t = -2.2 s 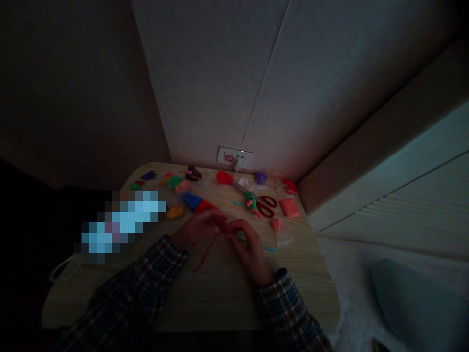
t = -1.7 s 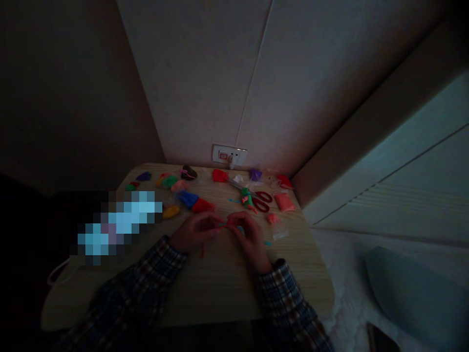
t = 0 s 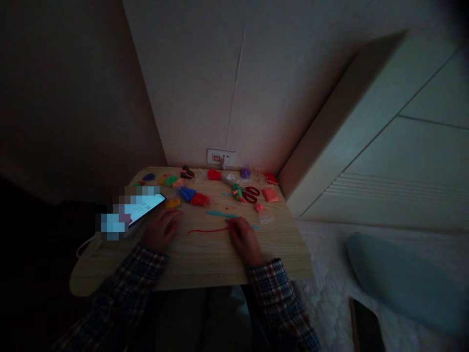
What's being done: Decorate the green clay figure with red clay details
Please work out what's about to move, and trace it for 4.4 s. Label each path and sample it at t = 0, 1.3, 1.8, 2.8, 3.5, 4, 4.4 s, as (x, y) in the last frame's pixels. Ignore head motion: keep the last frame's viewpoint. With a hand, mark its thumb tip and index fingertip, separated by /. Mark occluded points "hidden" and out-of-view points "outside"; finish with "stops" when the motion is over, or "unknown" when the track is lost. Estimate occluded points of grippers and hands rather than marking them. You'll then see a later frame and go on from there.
left hand: (176, 221)/(182, 215) (185, 218)/(190, 214) (189, 232)/(193, 226) (196, 238)/(202, 231) (189, 228)/(191, 218) (190, 223)/(192, 223) (187, 222)/(189, 223)
right hand: (225, 228)/(226, 220) (199, 247)/(198, 236) (212, 242)/(203, 227) unknown

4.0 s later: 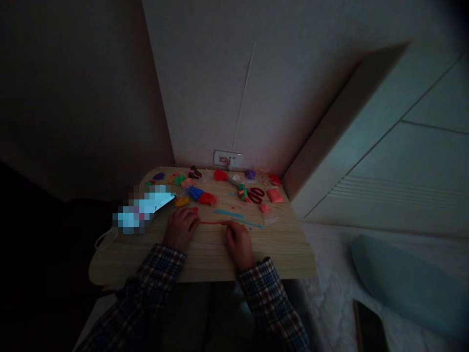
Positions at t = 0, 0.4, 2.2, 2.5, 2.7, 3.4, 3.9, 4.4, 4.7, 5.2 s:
left hand: (198, 220)/(200, 221) (195, 219)/(196, 221) (198, 226)/(203, 227) (197, 226)/(204, 223) (198, 227)/(204, 223) (204, 227)/(214, 223) (210, 227)/(211, 216) (210, 225)/(211, 215) (209, 226)/(210, 216) (202, 227)/(213, 220)

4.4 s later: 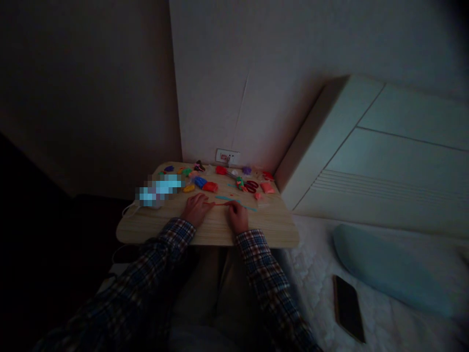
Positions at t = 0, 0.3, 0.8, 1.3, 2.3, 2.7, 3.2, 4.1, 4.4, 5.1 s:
left hand: (212, 209)/(213, 201) (211, 210)/(212, 201) (205, 209)/(215, 205) (204, 211)/(213, 206) (200, 204)/(208, 197) (200, 203)/(208, 197) (202, 204)/(208, 196) (204, 203)/(203, 206) (202, 202)/(203, 204) (200, 202)/(204, 203)

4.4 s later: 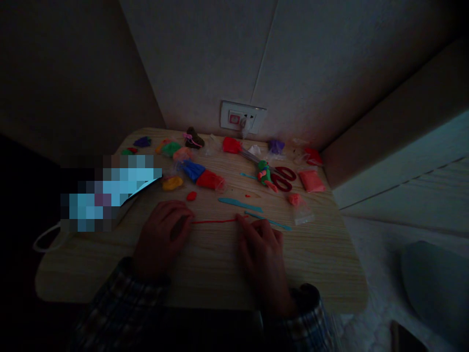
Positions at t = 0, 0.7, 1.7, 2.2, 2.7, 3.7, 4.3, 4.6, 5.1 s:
left hand: (191, 217)/(193, 217) (187, 216)/(194, 216) (187, 216)/(195, 216) (186, 216)/(195, 217) (187, 216)/(196, 218) (183, 215)/(192, 216) (191, 239)/(201, 223) (194, 235)/(203, 220) (190, 233)/(200, 220)
right hand: (247, 235)/(237, 216) (244, 236)/(236, 219) (231, 243)/(221, 221) (230, 244)/(220, 222) (225, 243)/(216, 222) (220, 243)/(209, 225) (242, 235)/(229, 220) (244, 235)/(231, 225) (244, 235)/(230, 226)

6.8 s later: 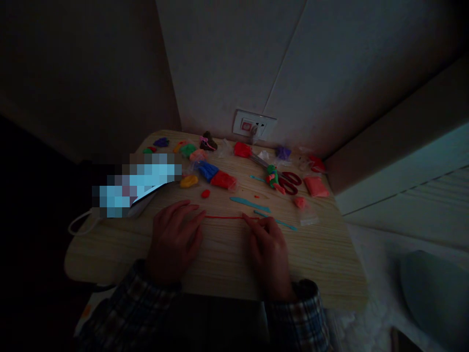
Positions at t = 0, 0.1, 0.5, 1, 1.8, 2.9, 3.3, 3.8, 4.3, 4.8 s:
left hand: (197, 224)/(207, 214) (198, 224)/(208, 214) (202, 229)/(212, 218) (221, 237)/(227, 221) (214, 231)/(222, 215) (198, 222)/(202, 218) (198, 222)/(202, 217) (195, 222)/(201, 213) stops
right hand: (253, 233)/(241, 215) (247, 235)/(235, 215) (240, 235)/(229, 215) (253, 230)/(241, 216) (244, 234)/(234, 217) (252, 230)/(239, 219) (260, 227)/(250, 215) (260, 231)/(248, 220) (259, 231)/(247, 219) (258, 231)/(246, 217)

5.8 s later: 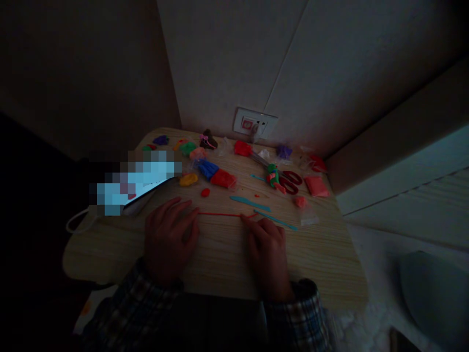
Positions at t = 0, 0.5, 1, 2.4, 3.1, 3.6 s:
left hand: (194, 218)/(201, 212) (194, 219)/(201, 212) (197, 221)/(201, 214) (199, 223)/(206, 214) (204, 226)/(210, 212) (209, 229)/(213, 213)

